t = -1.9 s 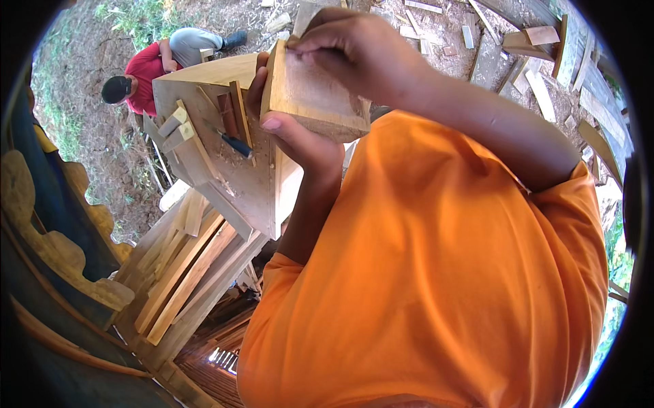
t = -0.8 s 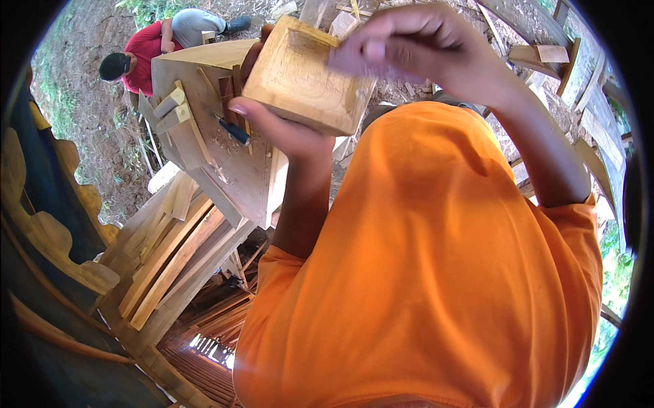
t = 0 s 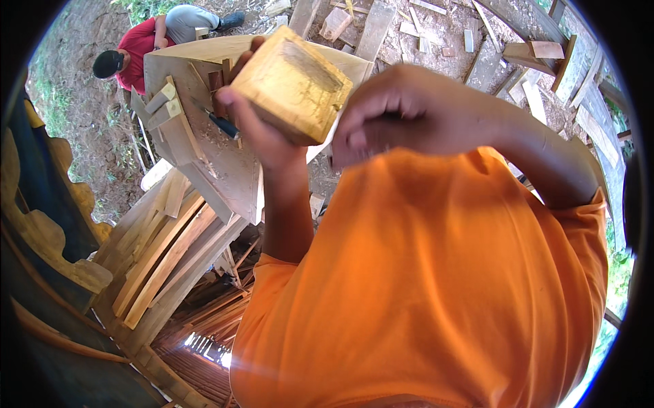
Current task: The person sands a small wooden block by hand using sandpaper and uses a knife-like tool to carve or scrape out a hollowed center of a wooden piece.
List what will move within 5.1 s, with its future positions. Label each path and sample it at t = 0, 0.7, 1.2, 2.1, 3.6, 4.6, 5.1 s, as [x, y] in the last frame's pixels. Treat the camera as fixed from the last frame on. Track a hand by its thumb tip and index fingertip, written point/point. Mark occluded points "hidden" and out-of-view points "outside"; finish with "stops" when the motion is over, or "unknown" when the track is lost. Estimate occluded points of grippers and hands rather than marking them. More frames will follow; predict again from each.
hollowed wooden block: [291, 86] [277, 77] [245, 87] [260, 166] [278, 115] [228, 183] [230, 168]
folded dark red sandpaper: [349, 151] [317, 95] [363, 91] [369, 98] [345, 97] [194, 184] [194, 184]
left hand: [213, 93]/[254, 49] [204, 112]/[225, 46] [158, 156]/[174, 68] [233, 304]/[130, 196] [283, 187]/[226, 110] [248, 196]/[214, 186] [258, 180]/[207, 168]
right hand: [357, 137]/[349, 143] [339, 98]/[325, 97] [362, 109]/[340, 102] [330, 164]/[317, 109] [330, 122]/[336, 93] [231, 116]/[214, 103] [232, 132]/[216, 120]

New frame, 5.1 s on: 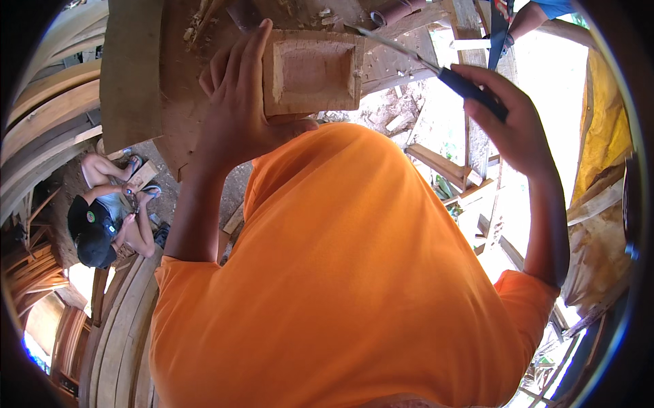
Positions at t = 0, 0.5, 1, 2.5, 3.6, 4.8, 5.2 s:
hollowed wooden block: [312, 72] [320, 73] [323, 75] [328, 75] [347, 63] [349, 70] [345, 72]
blue-handled chisel: [441, 73] [455, 123] [450, 121] [440, 128] [433, 86] [417, 69] [418, 65]
left hand: [315, 124]/[271, 25] [316, 119]/[289, 8] [322, 118]/[300, 5] [330, 111]/[327, 0] [329, 71]/[393, 21] [332, 96]/[375, 9] [328, 97]/[357, 5]
right hand: [468, 104]/[457, 66] [503, 159]/[479, 130] [491, 148]/[468, 116] [467, 163]/[458, 130] [460, 98]/[450, 81] [425, 73]/[418, 60] [421, 66]/[410, 53]

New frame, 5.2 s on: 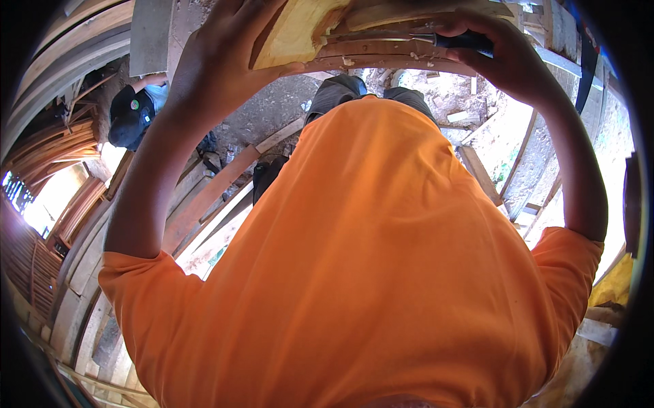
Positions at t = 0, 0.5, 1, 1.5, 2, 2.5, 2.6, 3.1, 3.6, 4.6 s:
hollowed wooden block: [298, 31] [295, 32] [291, 36] [288, 25] [264, 29] [256, 34] stops
blue-handled chisel: [419, 38] [420, 44] [409, 61] [409, 56] [409, 53] [411, 44] [412, 42] [415, 43] [405, 47] [413, 29]
left hand: [294, 55]/outside [290, 54]/outside [289, 44]/outside [289, 45]/outside [273, 42]/outside stops
right hand: [456, 51]/[447, 30] [450, 59]/[446, 45] [433, 82]/[433, 63] [438, 78]/[438, 57] [443, 72]/[436, 46] [443, 68]/[445, 44] [442, 66]/[444, 42] [439, 63]/[442, 44] [432, 66]/[428, 41] [440, 55]/[440, 21]

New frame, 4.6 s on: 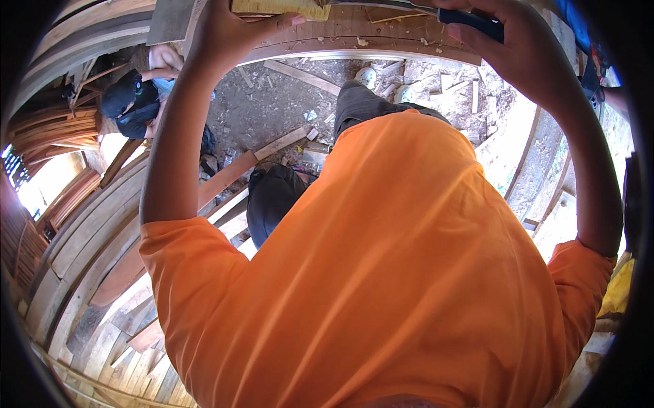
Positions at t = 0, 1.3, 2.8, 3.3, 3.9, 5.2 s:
hollowed wooden block: [281, 8] outside outside outside [556, 130] [493, 43]
blue-handled chisel: [427, 11] [425, 15] [448, 91] [528, 99] [544, 192] [538, 136]
left hand: [294, 18]/outside [286, 17]/outside outside unknown
right hand: [452, 33]/[450, 7] [452, 48]/[441, 16] [437, 120]/[442, 99] [486, 136]/[513, 81] [518, 181]/[534, 157] [464, 98]/[524, 116]

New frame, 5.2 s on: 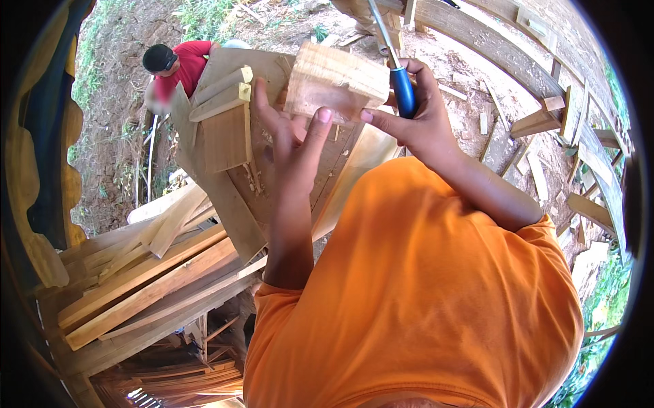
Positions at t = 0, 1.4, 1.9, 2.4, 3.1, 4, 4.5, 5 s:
hollowed wooden block: [336, 85] [347, 125] [307, 165] [297, 181] [297, 188] [290, 192] [291, 191] [286, 190]
blue-handled chisel: [394, 61] [380, 61] [344, 96] [322, 125] [285, 118] [293, 121] [304, 115] [318, 112]
left hand: [325, 111]/[265, 80] [282, 89]/[274, 67] [298, 170]/[284, 151] [317, 186]/[260, 169] [329, 197]/[263, 188] [316, 203]/[263, 176] [314, 204]/[269, 174] [309, 201]/[266, 175]
right hand: [363, 110]/[390, 68] [376, 100]/[384, 72] [364, 116]/[355, 98] [335, 109]/[322, 109] [287, 98]/[272, 106] [295, 95]/[275, 109] [307, 94]/[292, 103] [319, 92]/[309, 97]

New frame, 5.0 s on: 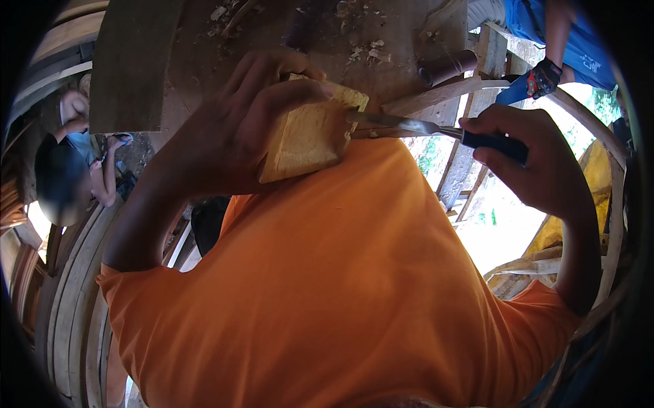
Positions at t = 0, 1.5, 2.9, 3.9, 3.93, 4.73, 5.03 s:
hollowed wooden block: [313, 128] [315, 130] [315, 128] [298, 119] [296, 120] [291, 106] [327, 107]
blue-handled chisel: [450, 133] [455, 137] [441, 170] [427, 145] [424, 145] [420, 140] [432, 144]
left hand: [312, 159]/[331, 87] [304, 158]/[329, 91] [303, 157]/[326, 88] [273, 158]/[276, 115] [273, 159]/[275, 116] [283, 145]/[289, 135] [294, 160]/[289, 149]
right hand: [483, 155]/[474, 128] [493, 164]/[484, 130] [475, 189]/[466, 159] [441, 174]/[441, 152] [439, 172]/[439, 152] [430, 169]/[419, 149] [440, 172]/[427, 149]

